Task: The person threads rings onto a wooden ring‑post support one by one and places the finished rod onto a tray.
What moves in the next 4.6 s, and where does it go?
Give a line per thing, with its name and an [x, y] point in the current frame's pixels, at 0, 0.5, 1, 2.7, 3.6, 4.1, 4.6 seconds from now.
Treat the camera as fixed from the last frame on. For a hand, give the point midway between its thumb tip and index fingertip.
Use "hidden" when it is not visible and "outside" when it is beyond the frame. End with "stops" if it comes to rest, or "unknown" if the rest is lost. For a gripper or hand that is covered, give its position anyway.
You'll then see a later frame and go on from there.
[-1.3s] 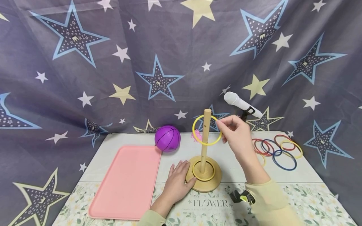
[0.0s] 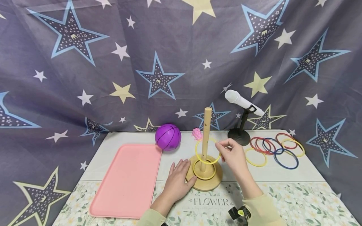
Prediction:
yellow plastic ring: [208, 151] [207, 158] [206, 165] [204, 169] stops
right hand: [213, 144] [212, 152] [210, 157] [209, 160] [230, 154] [241, 153] [247, 156]

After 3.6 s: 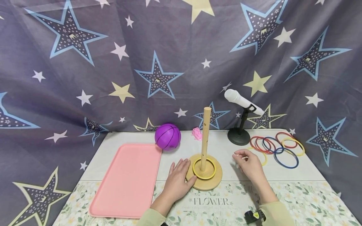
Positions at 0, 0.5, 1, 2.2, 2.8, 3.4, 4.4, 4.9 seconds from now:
yellow plastic ring: [256, 157] [256, 157] [256, 157] [255, 157] [255, 157] [252, 157] [237, 145] [232, 132]
right hand: [230, 154] [241, 153] [247, 156] [245, 161] [245, 162] [244, 162] [238, 142] [239, 129]

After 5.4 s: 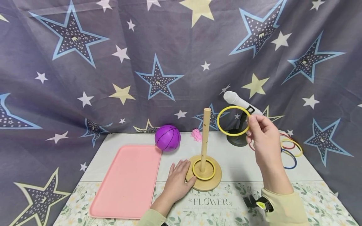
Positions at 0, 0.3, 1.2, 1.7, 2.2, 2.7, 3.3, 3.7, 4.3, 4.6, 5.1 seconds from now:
yellow plastic ring: [234, 121] [233, 116] [213, 117] [209, 124] [208, 135] [208, 144] [207, 155] [205, 164] [204, 167] stops
right hand: [244, 118] [243, 112] [224, 113] [219, 121] [217, 131] [215, 140] [213, 150] [210, 156] [208, 160] [209, 161] [212, 158]

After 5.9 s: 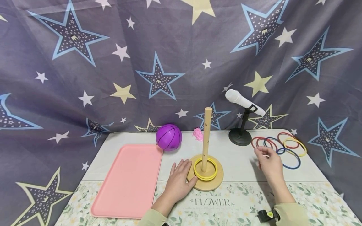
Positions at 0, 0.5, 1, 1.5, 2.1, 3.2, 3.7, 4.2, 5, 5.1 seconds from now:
blue plastic ring: [288, 159] [288, 159] [288, 159] [288, 158] [287, 158] [288, 158] [288, 158] [285, 153] [271, 141] [267, 140]
right hand: [251, 148] [272, 151] [280, 154] [279, 158] [277, 159] [276, 161] [277, 161] [281, 156] [274, 139] [271, 137]

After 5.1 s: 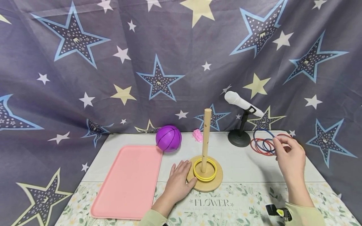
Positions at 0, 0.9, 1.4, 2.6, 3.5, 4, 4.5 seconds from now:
blue plastic ring: [265, 141] [240, 133] [226, 130] [207, 124] [208, 145] [209, 155] [207, 165]
right hand: [270, 138] [248, 128] [235, 123] [216, 119] [213, 139] [214, 149] [211, 158]

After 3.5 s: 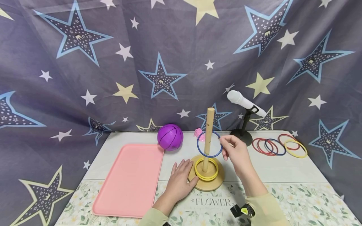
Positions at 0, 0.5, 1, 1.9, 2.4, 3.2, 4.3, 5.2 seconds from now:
blue plastic ring: [210, 144] [211, 155] [209, 165] [207, 169] stops
right hand: [216, 138] [216, 149] [213, 158] [210, 161] [211, 160] [223, 150] [253, 142] [259, 145]

